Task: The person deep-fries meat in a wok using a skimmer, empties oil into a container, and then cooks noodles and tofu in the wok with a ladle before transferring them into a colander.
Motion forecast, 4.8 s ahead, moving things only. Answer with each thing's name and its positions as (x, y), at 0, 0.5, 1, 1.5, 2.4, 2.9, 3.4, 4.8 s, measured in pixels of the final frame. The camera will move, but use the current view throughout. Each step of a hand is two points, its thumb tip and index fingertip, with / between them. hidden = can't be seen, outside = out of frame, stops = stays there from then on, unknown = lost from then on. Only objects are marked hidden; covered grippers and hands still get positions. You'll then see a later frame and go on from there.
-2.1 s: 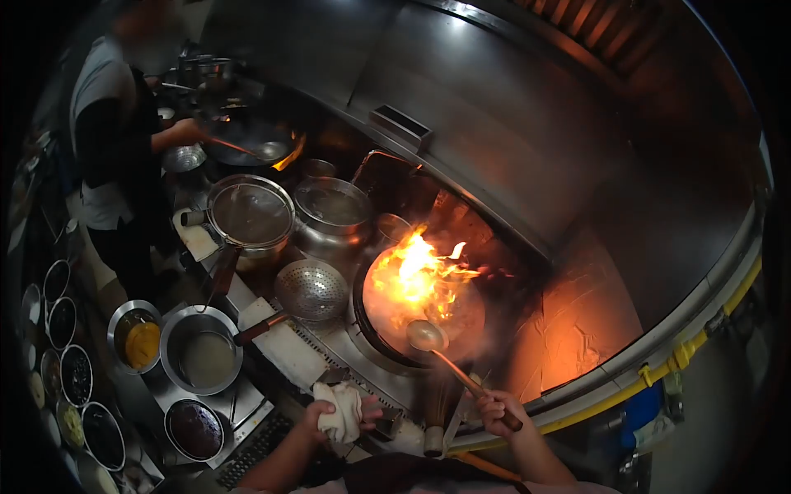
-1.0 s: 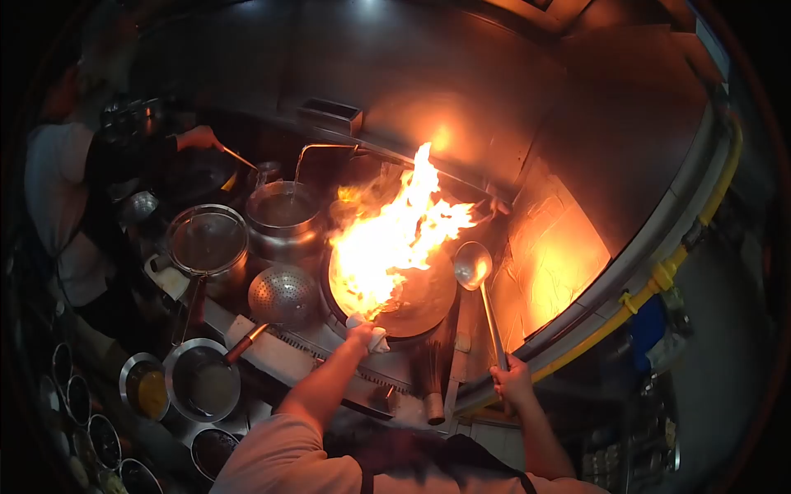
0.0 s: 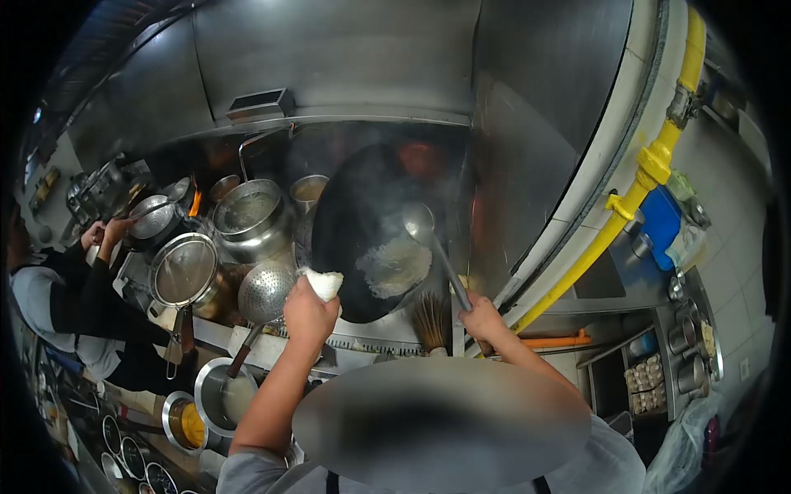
long steel ladle: (440, 253) (430, 246) (254, 198) (253, 211) (274, 191) (249, 219) (349, 251) (417, 288)
black wok: (377, 237) (379, 229) (358, 251) (364, 246) stops
white folded cloth: (323, 284) (323, 308) (347, 300) (334, 404) (300, 410) (298, 351) (288, 347) (290, 352)
mesh strainer with wire handle: (184, 269) (184, 269) (184, 269) (184, 269) (184, 269) (184, 269) (184, 269) (371, 156)
left hand: (331, 296)/(312, 283) (330, 314)/(309, 298) (337, 298)/(330, 304) (323, 393)/(333, 393) (284, 410)/(294, 395) (292, 352)/(283, 345) (283, 348)/(261, 347) (317, 227)/(319, 209)
right hand: (460, 312)/(462, 296) (450, 316)/(453, 295) (270, 221)/(273, 223) (272, 211)/(272, 219) (300, 221)/(303, 219) (268, 217)/(266, 223) (386, 258)/(381, 264) (469, 362)/(467, 335)

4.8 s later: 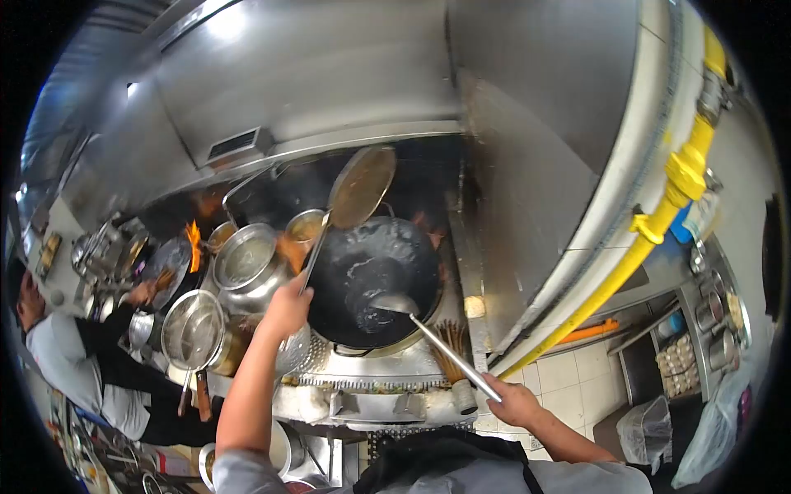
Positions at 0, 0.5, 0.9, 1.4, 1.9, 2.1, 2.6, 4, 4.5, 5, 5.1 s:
long steel ladle: (428, 332) (422, 327) (362, 292) (235, 277) (300, 292) (364, 310) (319, 440) outside outside (376, 320) (366, 302)
mesh strainer with wire handle: (360, 188) (433, 206) (207, 258) (190, 336) stops
left hand: (308, 291)/(308, 269) (389, 225)/(381, 229) (190, 390)/(193, 376) (173, 414)/(186, 413) outside outside outside outside outside (345, 480)/(336, 469) (315, 465)/(306, 453)
right hand: (491, 402)/(486, 373) (483, 396)/(477, 369) (417, 359)/(408, 341) (251, 288)/(251, 290) (342, 287)/(331, 301) (406, 331)/(404, 332) (427, 452)/(407, 449) outside outside (419, 359)/(421, 355) (414, 347)/(415, 340)

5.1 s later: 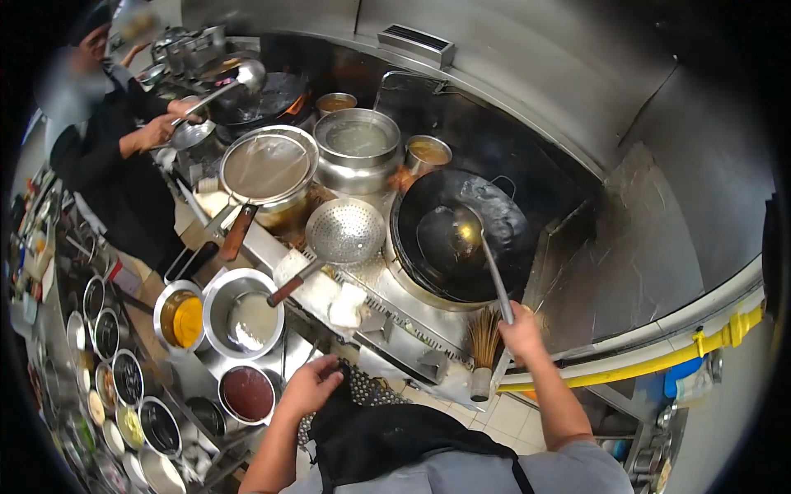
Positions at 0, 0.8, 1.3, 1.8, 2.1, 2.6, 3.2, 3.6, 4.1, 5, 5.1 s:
long steel ladle: (487, 253) (371, 149) (444, 174) (501, 273) (514, 294) hidden hidden hidden hidden hidden hidden
perforated steel skimmer: (344, 232) (339, 211) (350, 200) (346, 238) stops
left hand: (338, 377)/(332, 358) (317, 269)/(316, 276) (337, 270)/(330, 276) (319, 294)/(331, 304) (281, 338)/(298, 341) outside unknown
right hand: (501, 317)/(504, 312) (386, 173)/(390, 178) (458, 260)/(461, 240) (515, 322)/(515, 319) (497, 329)/(499, 327) (390, 380)/(400, 363) outside unknown

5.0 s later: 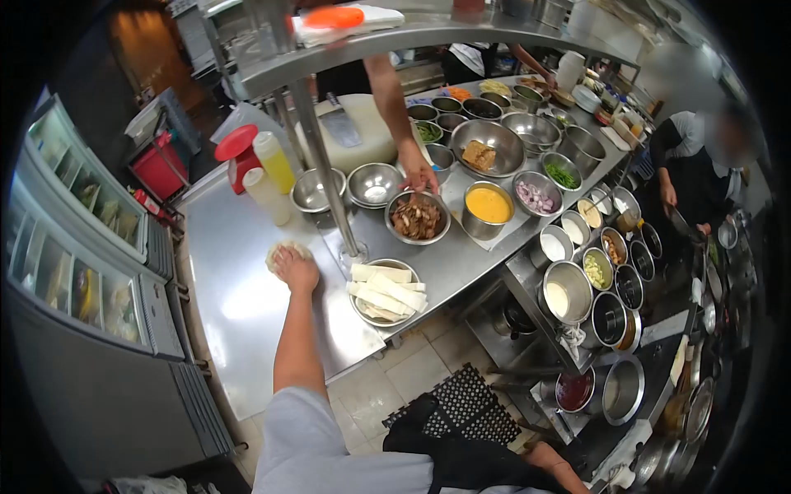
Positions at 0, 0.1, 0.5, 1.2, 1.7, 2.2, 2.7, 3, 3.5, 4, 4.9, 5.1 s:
steel bowl of tofu slices: (387, 293) (387, 293) (387, 293) (236, 331) (241, 335) hidden hidden hidden hidden hidden hidden hidden
steel bowl of brown meat: (417, 217) (417, 217) (417, 217) (338, 297) (285, 308) hidden hidden hidden (335, 331) hidden hidden hidden
crumpled beige rag: (287, 257) (299, 241) (322, 236) stops
left hand: (308, 257)/(289, 246) (322, 245)/(303, 236) (362, 300)/(356, 317) (224, 356)/(226, 362) (224, 359)/(234, 368) (379, 421)/(373, 421) (459, 404)/(458, 403) (514, 439)/(510, 436) (456, 441)/(452, 433) (454, 439)/(450, 435) (456, 441)/(457, 439) (478, 450)/(477, 449)
right hand: (517, 458)/(525, 445) (513, 458)/(520, 446) (481, 324)/(479, 328) (375, 295)/(376, 298) (332, 309)/(338, 319) (538, 462)/(540, 461) outside outside outside stops

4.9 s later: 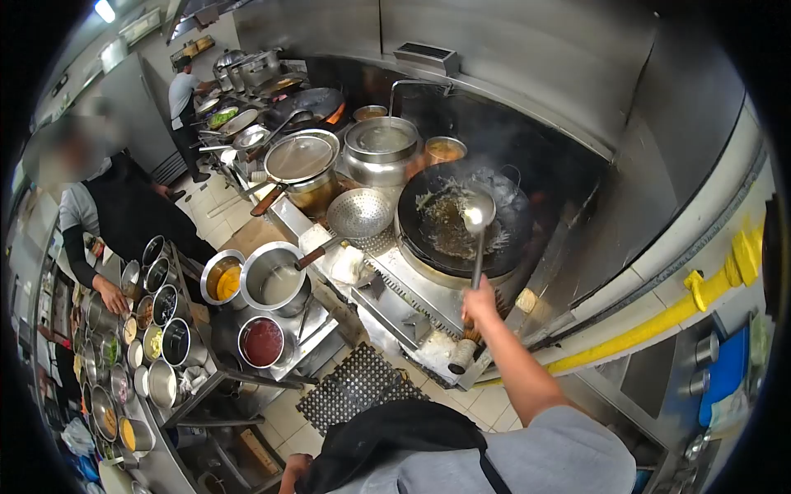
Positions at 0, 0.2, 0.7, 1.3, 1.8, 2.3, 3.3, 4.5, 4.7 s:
long steel ladle: (480, 243) (458, 239) (458, 219) (440, 219) (461, 207) (428, 220) (214, 272) (468, 232) (483, 240)
left hand: (312, 461)/(314, 457) (310, 448)/(315, 445) (302, 401)/(306, 403) (306, 351)/(306, 357) (306, 370)/(305, 376) (294, 421)/(299, 427) (272, 434)/(277, 436) (309, 408)/(310, 413) (293, 415)/(296, 417)
right hand: (467, 290)/(471, 281) (465, 282)/(466, 275) (447, 270)/(453, 261) (440, 274)/(446, 267) (468, 278)/(482, 255) (442, 305)/(448, 280) (229, 292)/(234, 284) (483, 276)/(481, 267) (472, 289)/(478, 275)

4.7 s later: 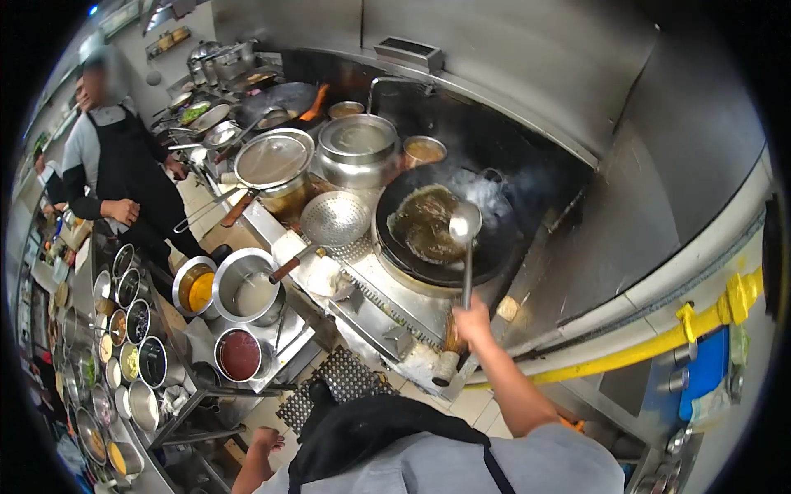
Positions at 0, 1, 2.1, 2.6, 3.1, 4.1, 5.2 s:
long steel ladle: (468, 254) hidden hidden hidden hidden hidden (406, 302)
left hand: (277, 431)/(281, 432) outside outside outside outside outside outside
right hand: (457, 306)/(463, 290) (325, 361)/(309, 338) (271, 462)/(261, 450) (288, 454)/(279, 440) (292, 450)/(287, 437) outside outside

